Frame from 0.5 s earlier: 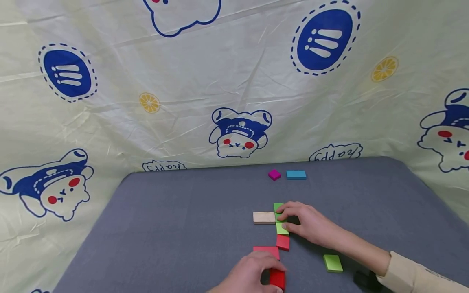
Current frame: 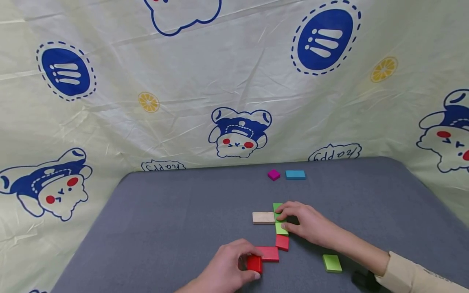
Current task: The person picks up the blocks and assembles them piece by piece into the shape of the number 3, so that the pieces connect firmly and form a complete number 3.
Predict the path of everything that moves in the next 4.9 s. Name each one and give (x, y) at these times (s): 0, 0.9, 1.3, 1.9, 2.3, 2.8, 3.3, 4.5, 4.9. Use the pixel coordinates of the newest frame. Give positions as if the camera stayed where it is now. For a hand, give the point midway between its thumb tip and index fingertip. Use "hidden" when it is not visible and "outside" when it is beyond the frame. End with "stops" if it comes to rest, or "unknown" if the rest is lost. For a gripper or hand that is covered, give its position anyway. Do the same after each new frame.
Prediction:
red square block: (254, 265) (238, 244) (241, 242) (245, 243) stops
left hand: (270, 264) (249, 242) (253, 242) (257, 243) (259, 242) (256, 224) (264, 213) stops
right hand: (286, 222) (286, 222) (286, 222) (286, 222) (286, 222) (287, 223) (287, 223) (286, 223) (295, 227)

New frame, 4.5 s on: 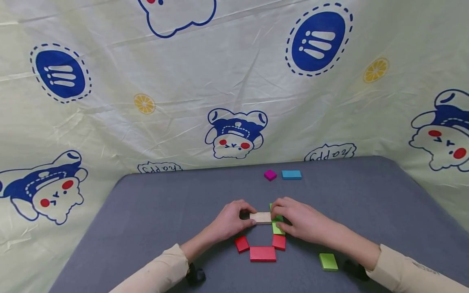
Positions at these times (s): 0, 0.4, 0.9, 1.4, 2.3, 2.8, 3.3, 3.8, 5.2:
lime green square block: (328, 261) (328, 261) (328, 261) (328, 261) (308, 231) (296, 210) (288, 199) (280, 195) (272, 197)
right hand: (282, 222) (292, 226) (316, 250) (327, 264) (308, 231) (301, 210) (292, 198) (286, 194) (277, 194)

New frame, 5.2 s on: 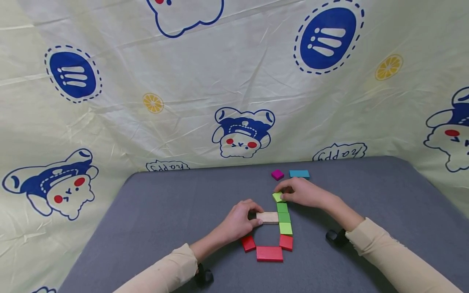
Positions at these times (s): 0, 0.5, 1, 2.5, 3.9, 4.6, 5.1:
right hand: (284, 194) (285, 195) (285, 194) (292, 222) stops

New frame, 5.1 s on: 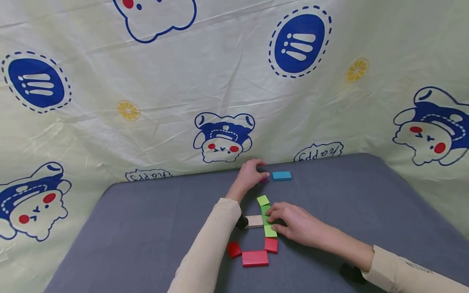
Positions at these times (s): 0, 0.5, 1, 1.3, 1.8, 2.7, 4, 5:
blue rectangular block: (281, 175) (281, 175) (282, 176) (283, 177) (278, 172) (256, 176) (247, 194) (248, 196)
left hand: (275, 169) (282, 172) (285, 175) (286, 176) (282, 171) (260, 175) (252, 194) (253, 195)

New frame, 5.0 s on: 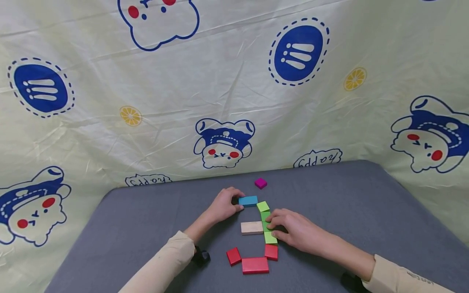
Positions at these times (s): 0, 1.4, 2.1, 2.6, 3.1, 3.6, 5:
magenta square block: (260, 183) (260, 183) (261, 183) (253, 183) (242, 186) (232, 189) (232, 203)
left hand: (253, 200) (263, 181) (269, 182) (260, 181) (250, 185) (239, 189) (240, 203)

